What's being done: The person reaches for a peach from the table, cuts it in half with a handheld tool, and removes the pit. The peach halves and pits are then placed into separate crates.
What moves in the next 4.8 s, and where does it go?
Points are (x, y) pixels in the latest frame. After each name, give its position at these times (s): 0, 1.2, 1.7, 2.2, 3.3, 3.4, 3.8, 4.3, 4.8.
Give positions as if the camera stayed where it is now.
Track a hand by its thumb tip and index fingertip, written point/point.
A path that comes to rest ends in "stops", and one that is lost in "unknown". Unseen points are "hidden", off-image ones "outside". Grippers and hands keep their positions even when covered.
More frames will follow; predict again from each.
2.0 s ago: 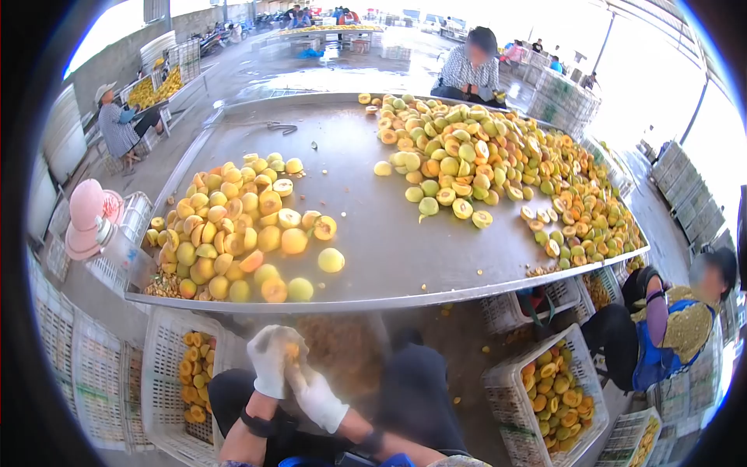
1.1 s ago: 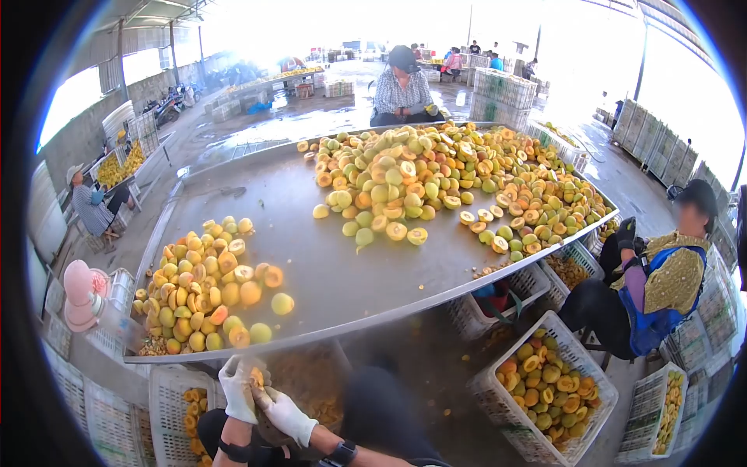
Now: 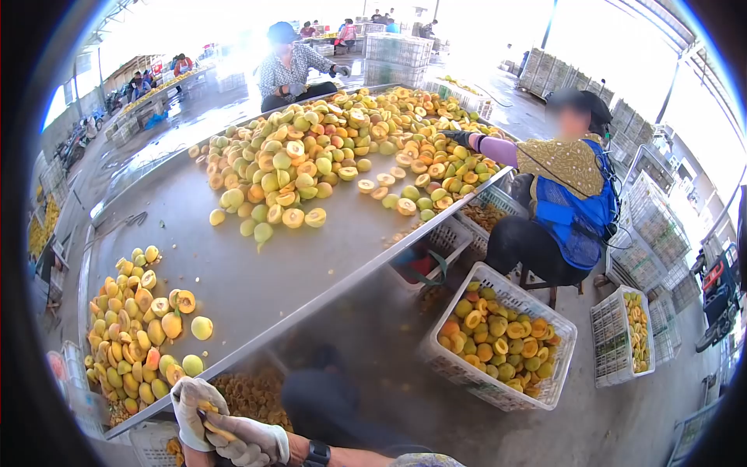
wooden-handled pitting knife: (215, 425) (207, 409) (209, 417) (210, 422) (209, 424) (211, 421) (207, 428) (204, 426) (208, 439)
yellow-green peach half: (193, 365) (177, 397) (198, 412) (198, 416) stops
left hand: (187, 387)/(203, 398) (162, 385)/(174, 380) (185, 400)/(201, 399) (183, 405)/(198, 406) (174, 398)/(200, 405) (170, 401)/(193, 401) (184, 399)/(198, 407) (177, 397)/(197, 408) (184, 401)/(202, 412)
right hand: (210, 410)/(225, 441) (209, 415)/(214, 431) (208, 422)/(212, 427) (210, 430)/(216, 435) (207, 432)/(209, 428) (209, 428)/(213, 431) (205, 429)/(211, 445) (206, 433)/(214, 446) (197, 424)/(213, 448)

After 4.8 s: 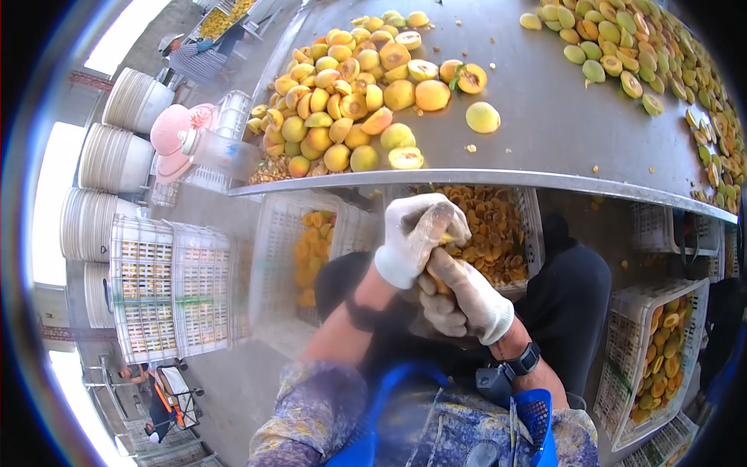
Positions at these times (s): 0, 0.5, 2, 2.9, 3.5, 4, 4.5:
wooden-handled pitting knife: (437, 276) (452, 260) (467, 227) (442, 232) (433, 241) (433, 248) (428, 252)
orange-yellow peach half: (377, 121) (377, 121) (427, 214) (442, 225) (438, 228) (441, 235) (440, 236)
left hand: (451, 206)/(456, 232) (269, 192)/(273, 192) (409, 193)/(427, 183) (432, 201)/(446, 201) (427, 197)/(442, 204) (434, 200)/(449, 211) (434, 199)/(451, 212)
right hand: (439, 247)/(431, 289) (461, 241)/(448, 265) (446, 244)/(436, 240) (439, 239)/(427, 241) (439, 242)/(419, 269) (431, 258)/(423, 287) (429, 255)/(426, 293)

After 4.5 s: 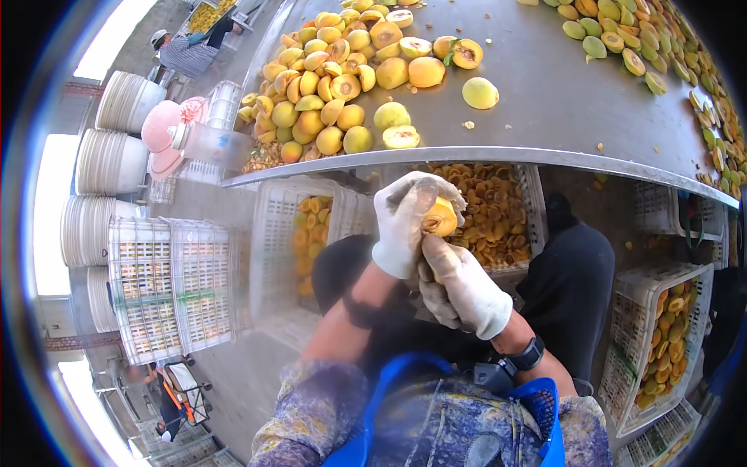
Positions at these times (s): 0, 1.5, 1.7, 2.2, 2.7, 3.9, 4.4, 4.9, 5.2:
wooden-handled pitting knife: (426, 235) (439, 236) (431, 240) (442, 218) (454, 199) (431, 224) (426, 225) (436, 241) (434, 232)
yellow-green peach half: (392, 117) (395, 109) (368, 99) (418, 201) (420, 198) (423, 218) (429, 214) (439, 216) (445, 216)
left hand: (430, 177)/(449, 191) (404, 98)/(396, 88) (355, 76)/(372, 76) (404, 172)/(420, 171) (429, 180)/(432, 170) (407, 168)/(441, 191) (422, 178)/(435, 191) (426, 184)/(443, 201) (435, 185)/(449, 201)
right hand: (427, 238)/(425, 279) (449, 223)/(430, 248) (437, 226)/(415, 252) (440, 236)/(425, 244) (456, 206)/(438, 218) (427, 230)/(415, 236) (425, 232)/(411, 240) (449, 225)/(433, 266) (440, 230)/(429, 264)

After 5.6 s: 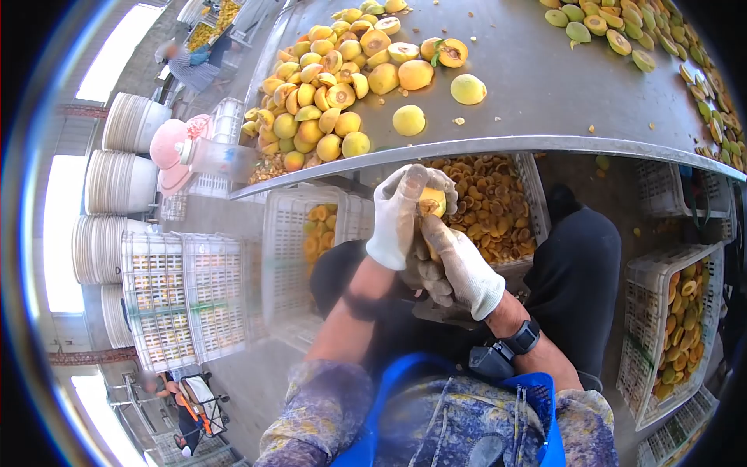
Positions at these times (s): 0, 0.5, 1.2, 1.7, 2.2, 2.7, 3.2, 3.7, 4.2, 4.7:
wooden-handled pitting knife: (428, 237) (424, 230) (426, 241) (429, 246) (412, 227) (427, 212) (413, 222) stops
yellow-green peach half: (432, 203) (430, 213) (428, 207) (263, 212) hidden hidden hidden hidden hidden hidden
yellow peach half: (409, 120) (409, 120) (409, 120) (409, 120) (410, 106) (391, 196) (407, 210) (412, 207) stops
left hand: (421, 170)/(440, 185) (420, 176)/(438, 196) (414, 166)/(439, 203) (255, 189)/(255, 188) (423, 109)/(415, 98) (370, 163)/(409, 172) (396, 178)/(423, 194) (398, 174)/(423, 191) (404, 171)/(422, 197) (404, 173)/(423, 197)
right hand: (430, 225)/(418, 252) (427, 225)/(422, 259) (438, 218)/(427, 260) (438, 224)/(424, 251) (419, 222)/(397, 224) (416, 233)/(411, 238) (412, 229)/(408, 238) (412, 230)/(403, 238) (414, 229)/(404, 250) (416, 225)/(405, 252)

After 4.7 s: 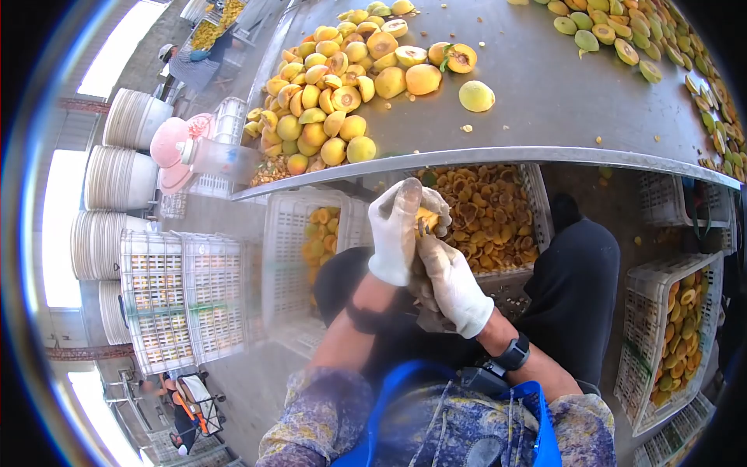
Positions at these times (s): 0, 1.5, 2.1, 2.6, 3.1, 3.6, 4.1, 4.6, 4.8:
wooden-handled pitting knife: (420, 233) (429, 240) (397, 295) hidden hidden hidden hidden (422, 231) (410, 221)
yellow peach half: (426, 218) (425, 218) (399, 207) hidden hidden hidden hidden hidden hidden
pale yellow-green peach half: (476, 96) (476, 96) (476, 96) (476, 96) (476, 96) (476, 96) (434, 118) (365, 160) (356, 198)
orange peach half with dark pit: (461, 58) (461, 58) (461, 58) (461, 58) (461, 58) (482, 78) (465, 100) stops
large orange peach half: (423, 79) (423, 79) (423, 79) (423, 79) (435, 92) (467, 134) stops
golden peach half: (390, 83) (390, 83) (390, 83) (390, 83) (394, 115) (397, 142) stops
pale-fleshed peach half with pit: (411, 56) (411, 56) (411, 56) (411, 56) (418, 70) (426, 120) stops
left hand: (415, 184)/(432, 207) (422, 182)/(442, 210) (399, 154)/(422, 186) (374, 47)/(357, 32) (416, 55)/(413, 45) (486, 81)/(495, 66) (510, 118)/(521, 103) (338, 145)/(362, 123) (323, 186)/(352, 168)
right hand: (424, 236)/(412, 262) (423, 245)/(415, 261) (407, 279)/(406, 313) (425, 241)/(431, 260) (435, 219)/(437, 241) (434, 231)/(434, 252) (417, 265)/(417, 252) (414, 247)/(414, 240) (409, 219)/(406, 223)

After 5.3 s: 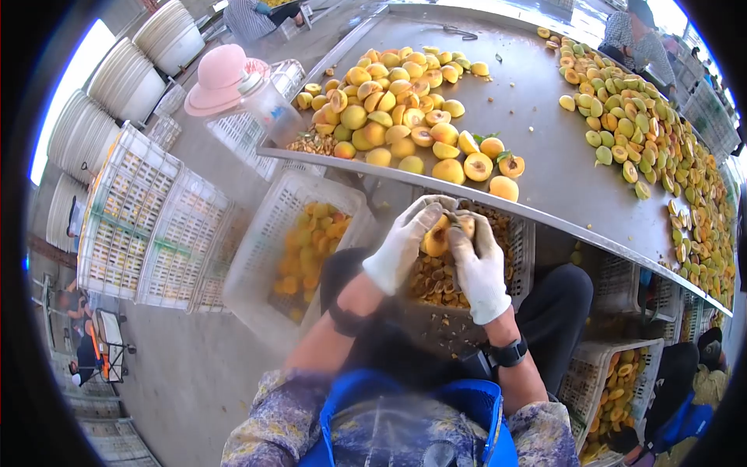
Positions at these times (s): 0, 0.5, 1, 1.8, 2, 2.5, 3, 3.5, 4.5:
wooden-handled pitting knife: (456, 223) (484, 230) (455, 242) (449, 253) (447, 255) (443, 262) (445, 259) (440, 258) (454, 285)
pale yellow-green peach half: (437, 237) (461, 228) (457, 234) (455, 239) (453, 245) (457, 247) (450, 245) (457, 245) (460, 254)
left hand: (434, 205)/(453, 204) (466, 213)/(469, 206) (458, 211)/(465, 215) (461, 220)/(464, 218) (463, 217)/(464, 232) (469, 218)/(469, 234) (458, 217)/(459, 233) (468, 219)/(465, 235) (468, 210)/(476, 244)
right hand: (458, 228)/(457, 220) (473, 234)/(466, 238) (453, 249)/(447, 247) (455, 253)/(436, 260) (454, 256)/(430, 263) (446, 258)/(430, 261) (449, 258)/(434, 263) (441, 256)/(422, 258) (467, 263)/(459, 301)

